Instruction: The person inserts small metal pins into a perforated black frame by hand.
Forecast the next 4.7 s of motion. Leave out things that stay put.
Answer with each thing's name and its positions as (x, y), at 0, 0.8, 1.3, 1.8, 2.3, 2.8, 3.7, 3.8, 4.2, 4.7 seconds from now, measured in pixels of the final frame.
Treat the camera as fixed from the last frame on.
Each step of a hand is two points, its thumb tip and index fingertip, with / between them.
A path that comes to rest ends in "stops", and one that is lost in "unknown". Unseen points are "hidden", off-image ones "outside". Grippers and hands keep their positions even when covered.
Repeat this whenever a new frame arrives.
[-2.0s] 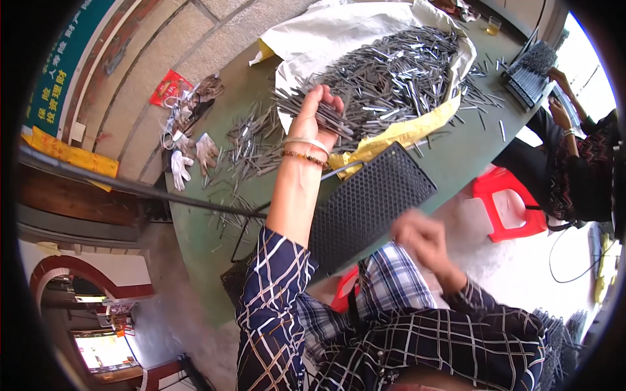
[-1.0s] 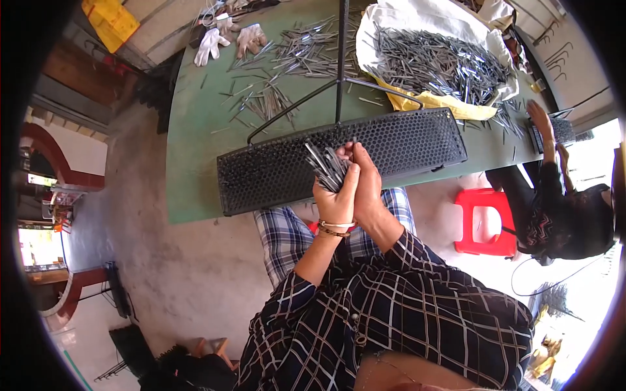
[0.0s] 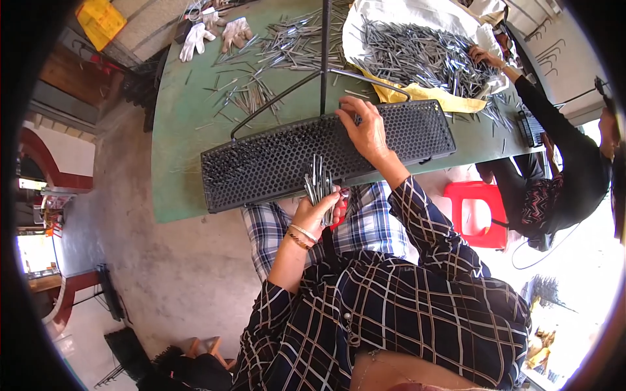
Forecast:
bunch of thin metal pins: (321, 188) (314, 189) (307, 195) (297, 201) (294, 202) (295, 201) (290, 203) (288, 202) (276, 207) (272, 212)
left hand: (337, 195)/(339, 190) (330, 197)/(332, 189) (322, 204)/(324, 192) (312, 208)/(315, 199) (308, 207)/(312, 199) (309, 204)/(314, 198) (303, 209)/(304, 208) (303, 209)/(304, 207) (290, 214)/(294, 202) (289, 214)/(289, 206)
right hand: (342, 113)/(344, 101) (339, 118)/(341, 111) (341, 117)/(344, 114) (308, 176)/(301, 170) (288, 155)/(278, 140) (272, 153)/(265, 143) (307, 187)/(289, 177) (307, 191)/(292, 180) (298, 181)/(297, 179) (297, 185)/(293, 181)

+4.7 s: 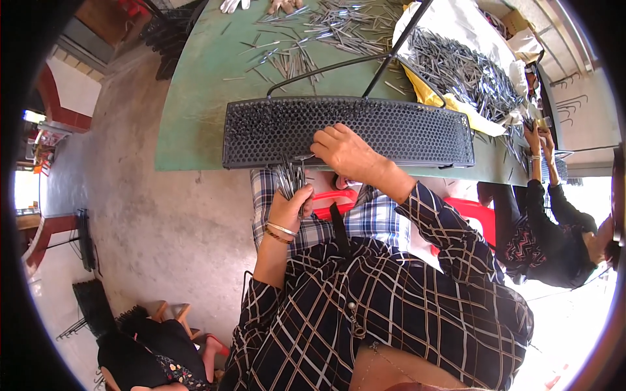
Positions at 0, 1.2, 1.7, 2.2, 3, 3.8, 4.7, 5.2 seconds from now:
bunch of thin metal pins: (291, 181) (298, 178) (306, 172) (302, 175) (312, 177) stops
left hand: (309, 187)/(308, 179) (315, 181)/(318, 181) (323, 175)/(326, 177) (319, 178)/(322, 179) (326, 186)/(327, 180) (332, 192)/(334, 179) (331, 184)/(334, 187) (330, 186)/(334, 183)
right hand: (325, 159)/(322, 153) (319, 164)/(322, 163) (323, 108)/(329, 104) (318, 116)/(321, 107) (317, 121)/(316, 113) (319, 141)/(320, 137) (332, 113)/(333, 107) (331, 120)/(332, 111)

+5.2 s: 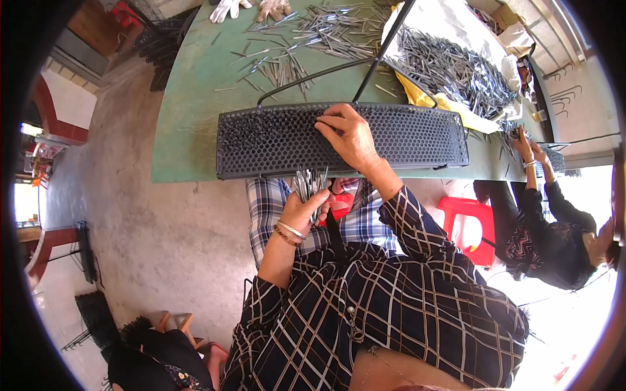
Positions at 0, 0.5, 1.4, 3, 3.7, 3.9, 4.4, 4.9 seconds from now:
bunch of thin metal pins: (310, 186) (306, 183) (310, 184) (295, 189) (287, 184) stops
left hand: (324, 192)/(328, 189) (325, 185)/(327, 181) (325, 188)/(327, 182) (309, 199)/(311, 191) (302, 189)/(306, 181) (302, 189)/(307, 183) (299, 188)/(307, 186) (300, 187)/(302, 184)
right hand: (322, 127)/(323, 118) (322, 144)/(326, 143) (341, 117)/(340, 110) (292, 159)/(285, 152) (286, 135)/(285, 131) (279, 135)/(277, 130) (269, 139)/(265, 133) (273, 141)/(272, 133)

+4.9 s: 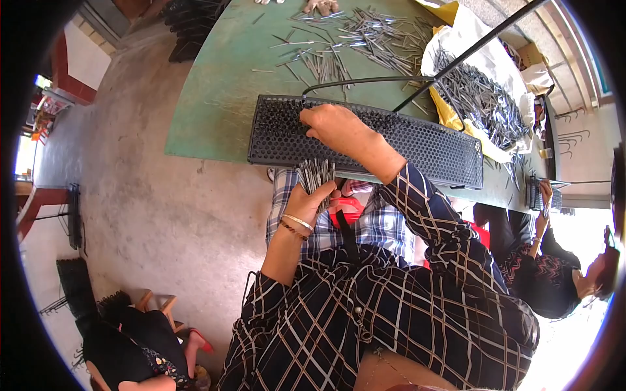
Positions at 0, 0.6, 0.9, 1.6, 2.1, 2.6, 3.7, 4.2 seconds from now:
right hand: (311, 134)/(312, 125) (327, 158)/(328, 160) (329, 157)/(328, 158) (339, 150)/(334, 150) (336, 118)/(332, 111) (330, 129)/(328, 121) (331, 124)/(332, 119) (323, 125)/(325, 118)

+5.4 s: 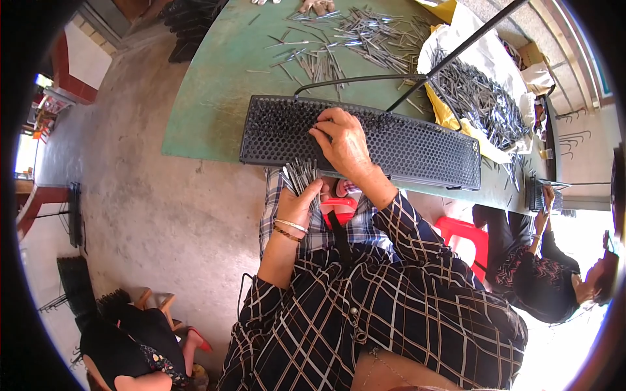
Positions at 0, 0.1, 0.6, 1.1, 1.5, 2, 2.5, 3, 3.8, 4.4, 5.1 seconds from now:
bunch of thin metal pins: (301, 178) (300, 177) (294, 178) (294, 180) (287, 179) (290, 179) (289, 180) (282, 176) (258, 181) (258, 181) (252, 180)
left hand: (319, 181)/(321, 177) (317, 181)/(319, 177) (311, 179)/(310, 174) (311, 182)/(312, 177) (305, 179)/(305, 174) (307, 182)/(308, 175) (305, 182)/(308, 176) (298, 177)/(299, 170) (270, 174)/(273, 171) (271, 177)/(275, 176) (270, 176)/(266, 171)
right hand: (315, 133)/(319, 128) (315, 133)/(320, 127) (315, 135)/(320, 127) (305, 164)/(307, 163) (304, 124)/(306, 120) (298, 130)/(299, 122) (297, 138)/(298, 128) (297, 164)/(298, 163) (276, 143)/(275, 139) (255, 126)/(255, 115) (251, 139)/(252, 131)

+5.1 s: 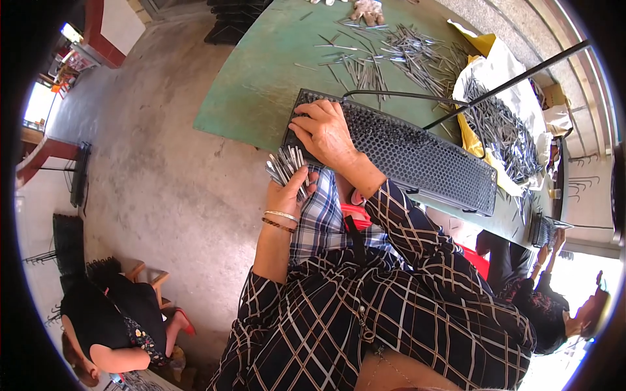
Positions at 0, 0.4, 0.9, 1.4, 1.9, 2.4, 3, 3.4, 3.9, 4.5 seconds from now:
left hand: (307, 168)/(303, 163) (306, 169)/(303, 163) (305, 166)/(305, 160) (309, 170)/(311, 168) (312, 171)/(315, 169) (309, 166)/(313, 161) (304, 169)/(306, 166) (303, 169)/(307, 167) stops
right hand: (297, 128)/(299, 121) (304, 125)/(306, 119) (313, 128)/(315, 122) (312, 121)/(316, 113) (310, 131)/(307, 121) (310, 147)/(310, 146) (297, 121)/(300, 114) (299, 125)/(302, 116) (301, 129)/(301, 121) (306, 137)/(306, 128)

